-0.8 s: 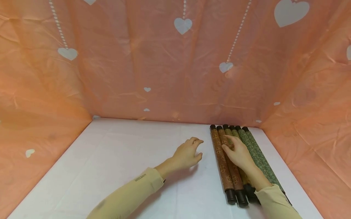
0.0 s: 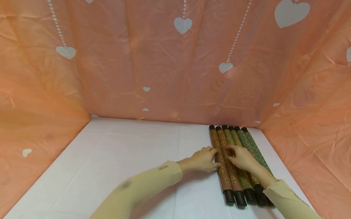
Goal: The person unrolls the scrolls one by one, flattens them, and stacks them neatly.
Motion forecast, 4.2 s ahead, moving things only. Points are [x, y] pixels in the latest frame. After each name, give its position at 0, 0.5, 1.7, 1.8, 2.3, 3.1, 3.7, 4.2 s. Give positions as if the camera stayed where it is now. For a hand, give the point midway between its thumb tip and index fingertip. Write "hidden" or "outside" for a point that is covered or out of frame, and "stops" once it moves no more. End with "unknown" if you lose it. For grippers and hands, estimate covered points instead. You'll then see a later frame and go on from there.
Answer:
brown patterned scroll: [224, 161] [224, 161] [214, 163] [212, 163] [198, 165] [169, 168] [164, 170] [165, 169]
left hand: [217, 158] [219, 159] [210, 160] [208, 160] [194, 162] [166, 166] [162, 167] [162, 167]
right hand: [224, 153] [224, 155] [214, 159] [212, 159] [199, 160] [172, 164] [166, 167] [167, 167]

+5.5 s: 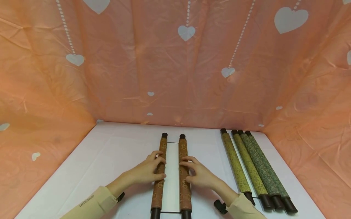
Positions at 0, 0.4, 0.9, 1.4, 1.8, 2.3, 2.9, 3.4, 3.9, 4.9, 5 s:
left hand: [164, 170] [162, 170] [159, 169] [155, 168] [154, 170] [149, 168] [145, 169] [140, 169] [135, 168] [128, 170] [127, 170]
right hand: [181, 171] [180, 170] [183, 172] [189, 171] [190, 172] [195, 170] [199, 171] [204, 171] [209, 169] [215, 172] [216, 171]

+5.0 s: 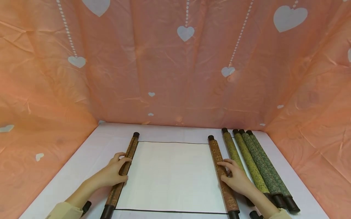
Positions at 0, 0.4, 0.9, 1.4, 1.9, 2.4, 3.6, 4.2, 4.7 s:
brown patterned scroll: [172, 173] [172, 173] [172, 173] [171, 172] [169, 173] [168, 173] [167, 171] [170, 160] [170, 156]
left hand: [128, 170] [124, 169] [124, 170] [118, 168] [114, 167] [111, 166] [110, 163] [115, 152] [117, 149]
right hand: [217, 170] [217, 171] [218, 174] [220, 171] [219, 172] [221, 173] [221, 170] [220, 157] [218, 154]

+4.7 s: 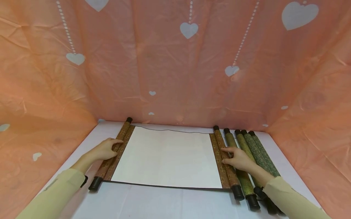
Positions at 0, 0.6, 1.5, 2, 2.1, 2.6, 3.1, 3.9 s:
left hand: [117, 149] [119, 150] [130, 145] [163, 135] [171, 135] [208, 147] [230, 162] [235, 165]
right hand: [219, 155] [218, 158] [220, 158] [237, 151] [240, 152] [249, 160] [250, 163] [243, 163]

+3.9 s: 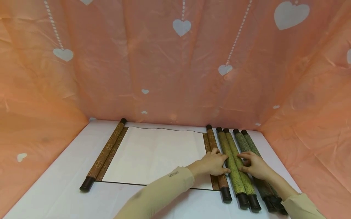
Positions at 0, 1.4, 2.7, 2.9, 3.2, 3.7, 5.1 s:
yellow-green patterned scroll: [235, 164] [238, 160] [180, 152] [175, 153] [173, 155] [175, 153] [175, 152]
left hand: [228, 164] [233, 158] [175, 139] [169, 140] [167, 142] [165, 138] [160, 138]
right hand: [235, 162] [240, 157] [184, 151] [178, 152] [175, 152] [181, 151] [190, 146]

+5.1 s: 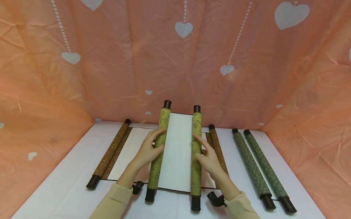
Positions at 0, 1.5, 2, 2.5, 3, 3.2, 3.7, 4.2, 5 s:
left hand: [163, 137] [155, 132] [156, 131] [152, 131] [155, 134] [154, 133] [151, 132] [150, 132] [143, 129]
right hand: [192, 145] [201, 139] [200, 138] [205, 138] [202, 139] [202, 139] [207, 138] [207, 138] [214, 135]

